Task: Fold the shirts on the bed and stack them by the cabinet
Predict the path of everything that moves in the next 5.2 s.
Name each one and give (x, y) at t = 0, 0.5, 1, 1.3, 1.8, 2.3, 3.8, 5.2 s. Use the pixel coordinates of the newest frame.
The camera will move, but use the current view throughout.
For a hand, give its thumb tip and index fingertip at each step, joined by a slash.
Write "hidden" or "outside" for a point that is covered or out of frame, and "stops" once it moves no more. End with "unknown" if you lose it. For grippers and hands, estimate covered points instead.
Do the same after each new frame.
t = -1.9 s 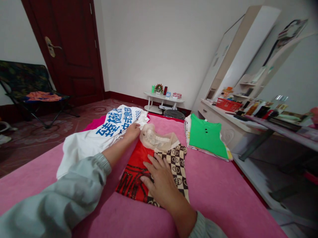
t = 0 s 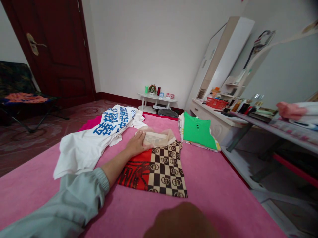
red and checkered shirt: (152, 163) (153, 162) (152, 160) (152, 159) (149, 160) (154, 164) (178, 150) (199, 130)
left hand: (152, 147)/(145, 134) (152, 146)/(145, 134) (153, 146)/(146, 134) (152, 146)/(146, 134) (145, 136)/(143, 130) (136, 145)/(133, 136) (147, 143)/(146, 134) (148, 142)/(148, 134)

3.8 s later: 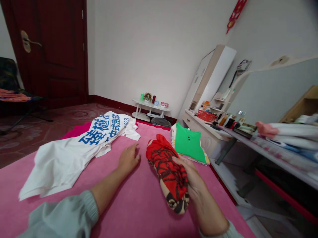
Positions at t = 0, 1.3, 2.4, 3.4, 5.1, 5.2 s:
red and checkered shirt: (167, 172) (190, 143) (187, 140) (192, 161) stops
white T-shirt with blue lettering: (82, 145) (82, 145) (82, 145) (82, 145) (153, 146) (153, 144)
left hand: (138, 154)/(138, 144) (139, 154)/(140, 144) (140, 153)/(141, 149) (138, 161)/(143, 159) (144, 149)/(150, 141) (134, 164)/(140, 146)
right hand: (172, 158)/(168, 154) (199, 140)/(202, 140) (181, 146)/(183, 140) (144, 172)/(143, 164) (171, 154)/(172, 151) (180, 151)/(180, 148)

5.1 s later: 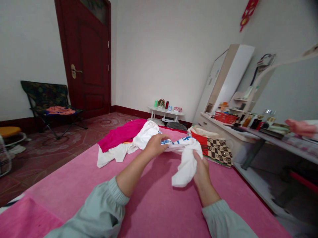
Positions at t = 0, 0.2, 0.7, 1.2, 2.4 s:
white T-shirt with blue lettering: (174, 144) (174, 143) (178, 143) (169, 155) (175, 150)
left hand: (168, 146)/(171, 140) (159, 160)/(162, 145) (156, 132)/(158, 135) (137, 134)/(138, 133) (146, 129)/(144, 130)
right hand: (192, 151)/(192, 150) (200, 148)/(200, 146) (226, 144)/(230, 143) (204, 153)/(210, 148) (226, 154)/(226, 156)

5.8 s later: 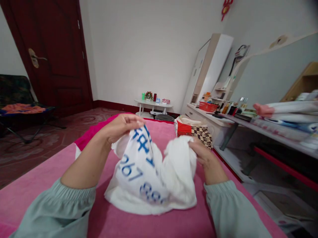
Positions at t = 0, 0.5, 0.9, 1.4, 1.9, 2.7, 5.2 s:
white T-shirt with blue lettering: (152, 175) (148, 141) (150, 137) (162, 134) (156, 136) (145, 166) (140, 175)
left hand: (142, 128)/(144, 123) (139, 146)/(137, 138) (146, 126)/(145, 125) (141, 121)/(144, 121) (172, 168)/(175, 137) (131, 126)/(145, 128) (118, 166)/(124, 167)
right hand: (183, 145)/(180, 141) (166, 152)/(166, 145) (160, 158)/(154, 141) (179, 134)/(177, 133) (180, 133)/(178, 131) (187, 143)/(176, 147) (206, 192)/(202, 196)

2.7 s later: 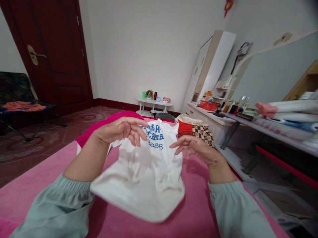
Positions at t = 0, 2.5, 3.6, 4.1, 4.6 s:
white T-shirt with blue lettering: (147, 165) (141, 174) (145, 168) (148, 167) (147, 164)
left hand: (133, 125)/(147, 127) (120, 165)/(125, 165) (159, 147)/(159, 141) (159, 148)/(161, 143) (140, 130)/(139, 122)
right hand: (189, 142)/(178, 146) (207, 191)/(203, 195) (174, 126)/(173, 127) (159, 134)/(161, 130) (158, 136)/(160, 133)

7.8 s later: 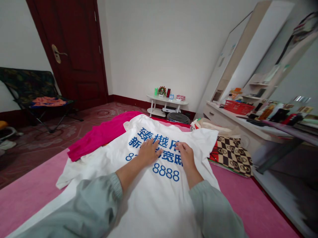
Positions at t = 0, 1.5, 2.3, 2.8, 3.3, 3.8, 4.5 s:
white T-shirt with blue lettering: (149, 186) (152, 190) (152, 191) (149, 188) (150, 186) (145, 196) (143, 195)
right hand: (179, 142)/(176, 144) (176, 130)/(176, 126) (163, 135)/(164, 128) (174, 137)/(179, 134) (174, 150)/(179, 144) (170, 173)/(170, 160) (174, 179)/(176, 165)

